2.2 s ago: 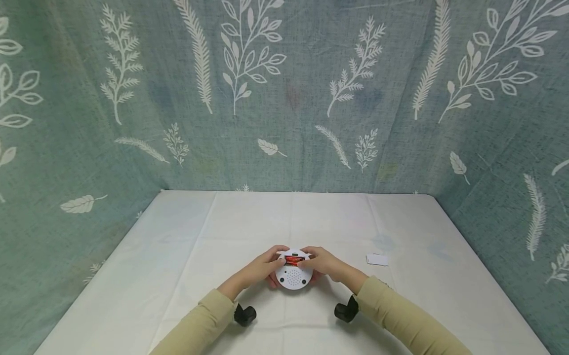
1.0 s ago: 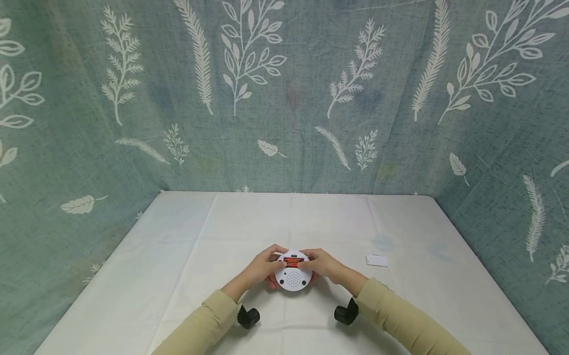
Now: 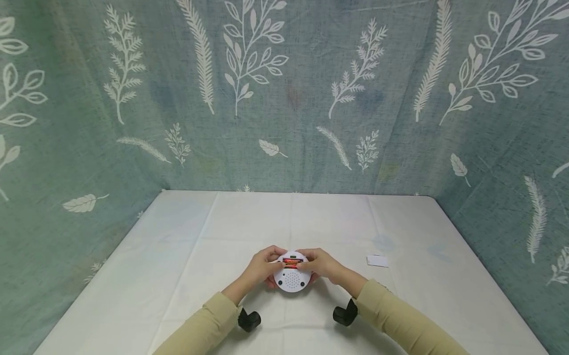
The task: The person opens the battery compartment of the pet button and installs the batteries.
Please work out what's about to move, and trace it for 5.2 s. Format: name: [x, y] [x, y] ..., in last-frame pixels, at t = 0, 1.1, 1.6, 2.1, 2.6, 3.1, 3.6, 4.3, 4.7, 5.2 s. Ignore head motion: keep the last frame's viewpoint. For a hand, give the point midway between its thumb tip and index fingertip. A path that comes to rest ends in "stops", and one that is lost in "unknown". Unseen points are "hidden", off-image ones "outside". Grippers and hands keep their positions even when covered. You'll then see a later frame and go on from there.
white battery cover: [378, 260] [378, 260] [378, 260] [378, 260] [378, 260] [378, 260] [378, 260] [374, 260] [365, 255] [348, 249]
right hand: [283, 259] [284, 258] [284, 258] [289, 255] [324, 238] [352, 244] [364, 259] [364, 255] [354, 249] [337, 242]

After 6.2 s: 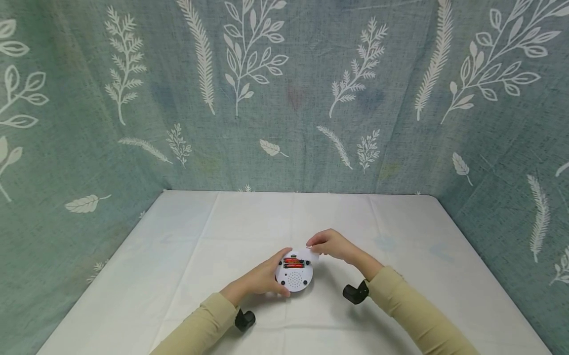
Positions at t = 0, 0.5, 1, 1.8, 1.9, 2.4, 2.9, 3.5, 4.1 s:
white battery cover: [308, 253] [296, 258] [294, 260] stops
right hand: [298, 247] [288, 253] [286, 255] [284, 255] [284, 255] [285, 256] [289, 255] stops

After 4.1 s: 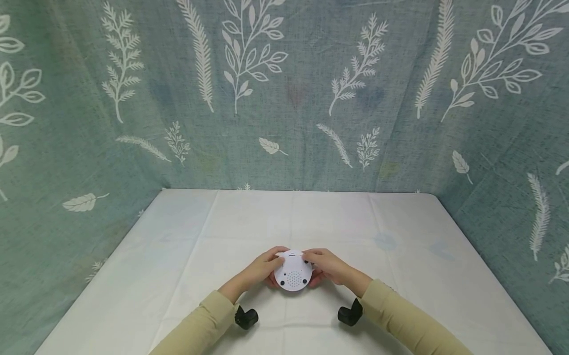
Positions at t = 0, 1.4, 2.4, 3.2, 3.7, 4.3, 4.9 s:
white and green pet button: [293, 270] [292, 270] [291, 261] [293, 260] stops

